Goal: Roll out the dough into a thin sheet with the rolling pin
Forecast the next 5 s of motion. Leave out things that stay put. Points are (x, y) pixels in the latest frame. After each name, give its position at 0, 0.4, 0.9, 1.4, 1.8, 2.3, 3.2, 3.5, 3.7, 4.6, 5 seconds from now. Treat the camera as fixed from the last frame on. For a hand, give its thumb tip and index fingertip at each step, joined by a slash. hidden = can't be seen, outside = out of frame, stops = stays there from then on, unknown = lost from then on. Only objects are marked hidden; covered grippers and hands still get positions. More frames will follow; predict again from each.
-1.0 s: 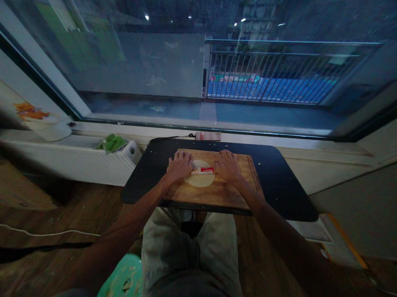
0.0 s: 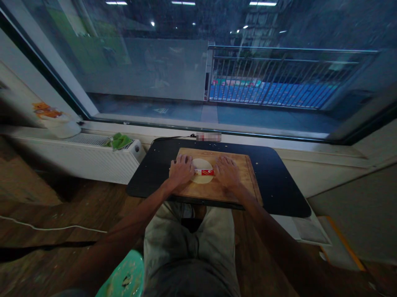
wooden rolling pin with red label: (203, 172) (203, 174) (203, 176) (203, 178) (203, 179) (203, 182) (203, 178) (203, 174) (201, 169) (202, 174) (206, 177)
left hand: (192, 165)/(192, 158) (192, 167)/(192, 161) (191, 170)/(191, 163) (191, 173)/(192, 166) (191, 175)/(192, 168) (190, 178)/(193, 171) (191, 171)/(192, 164) (190, 163)/(190, 157) (188, 156)/(188, 153) (190, 167)/(188, 161) (194, 174)/(192, 168)
right hand: (216, 164)/(215, 160) (216, 167)/(217, 161) (216, 172)/(217, 165) (216, 175)/(218, 166) (217, 178)/(218, 168) (216, 181)/(218, 170) (214, 167)/(215, 161) (212, 159)/(212, 155) (210, 151)/(211, 149) (213, 160)/(211, 152) (218, 167)/(216, 159)

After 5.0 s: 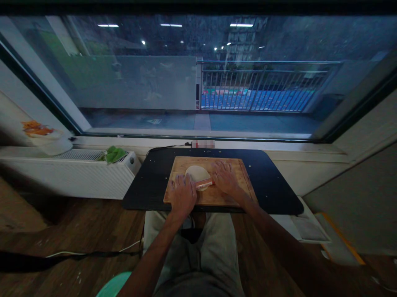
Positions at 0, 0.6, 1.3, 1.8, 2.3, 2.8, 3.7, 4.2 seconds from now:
wooden rolling pin with red label: (202, 184) (204, 187) (207, 181) (208, 183) (208, 189) (207, 192) (207, 196) (207, 184)
flat round sheet of dough: (198, 177) (197, 177) (208, 183) stops
left hand: (191, 182)/(188, 175) (193, 173)/(191, 169) (195, 170)/(194, 172) (195, 174)/(196, 167) (194, 183)/(194, 176) (194, 189)/(195, 179) (192, 195)/(194, 181) (194, 174)/(194, 166)
right hand: (214, 173)/(211, 165) (218, 180)/(211, 175) (217, 179)/(217, 177) (221, 177)/(219, 172) (221, 186)/(221, 176) (222, 192)/(221, 179) (221, 199)/(222, 183) (219, 180)/(219, 173)

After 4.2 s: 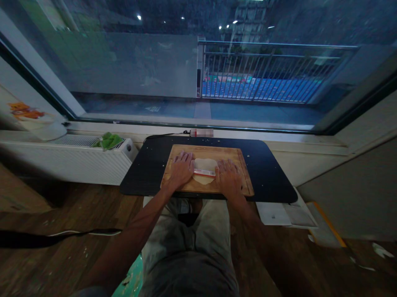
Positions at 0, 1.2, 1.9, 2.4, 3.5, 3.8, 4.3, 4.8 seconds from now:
wooden rolling pin with red label: (205, 172) (206, 168) (206, 167) (206, 166) (208, 164) (208, 165) (209, 162) (209, 168)
left hand: (192, 162)/(192, 155) (197, 156)/(197, 148) (196, 157)/(194, 149) (201, 149)/(199, 141) (204, 154)/(203, 146) (205, 148)/(204, 141) (207, 142)/(204, 138) (205, 154)/(203, 148)
right hand: (217, 168)/(217, 162) (218, 161)/(218, 152) (216, 160)/(215, 154) (217, 157)/(216, 150) (217, 160)/(218, 151) (217, 156)/(217, 147) (217, 148)/(218, 142) (217, 163)/(220, 153)

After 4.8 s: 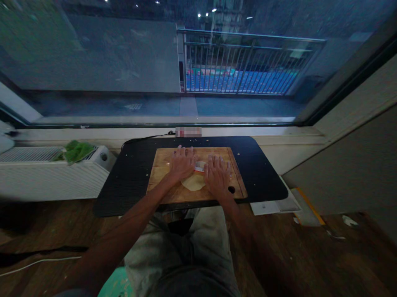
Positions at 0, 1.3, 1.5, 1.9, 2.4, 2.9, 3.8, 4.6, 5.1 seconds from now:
wooden rolling pin with red label: (199, 170) (202, 167) (202, 167) (200, 162) (199, 160) (196, 158) (202, 150) stops
left hand: (194, 155)/(191, 148) (197, 155)/(193, 149) (198, 156)/(195, 150) (193, 149)/(195, 150) (192, 148)/(194, 150) (186, 140)/(189, 139) (202, 166)/(205, 164) (202, 164)/(204, 163) (203, 169)/(206, 165)
right hand: (207, 165)/(209, 153) (209, 164)/(208, 151) (209, 164)/(207, 152) (205, 148)/(204, 139) (201, 144)/(198, 138) (192, 162)/(186, 155) (199, 151)/(194, 146) stops

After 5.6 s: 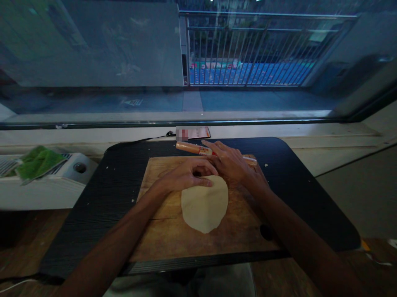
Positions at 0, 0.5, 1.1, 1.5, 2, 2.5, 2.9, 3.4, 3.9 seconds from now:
wooden rolling pin with red label: (214, 153) (220, 146) (220, 153) (219, 156) (221, 154) (220, 154) (222, 153) (221, 154) (221, 157)
flat round sheet of dough: (205, 204) (203, 182) (203, 184) (203, 188) (203, 188) (203, 189) (203, 189) (202, 194) (202, 195)
left hand: (216, 186)/(216, 178) (208, 164)/(204, 159) (208, 165)/(206, 158) (209, 166)/(208, 162) (205, 167)/(206, 167) (203, 165)/(202, 170) (202, 166)/(200, 169) (204, 167)/(202, 170) (205, 170)/(204, 173)
right hand: (209, 158)/(202, 141) (213, 156)/(206, 155) (209, 167)/(205, 161) (209, 168)/(207, 169) (209, 167)/(208, 166) (211, 165)/(210, 166) (213, 164)/(212, 166) (215, 167)/(212, 171) (210, 168)/(210, 172)

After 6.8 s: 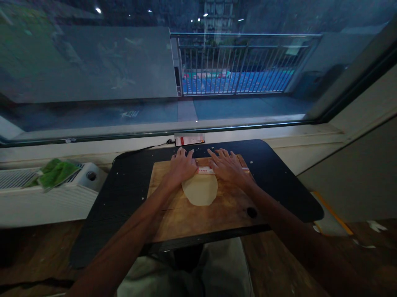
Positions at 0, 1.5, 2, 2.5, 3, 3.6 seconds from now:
wooden rolling pin with red label: (208, 170) (208, 165) stops
right hand: (210, 160)/(208, 149) (207, 151)/(207, 144) (208, 153)/(207, 146) (207, 154)/(207, 144) (206, 148)/(205, 139) (206, 152)/(206, 141)

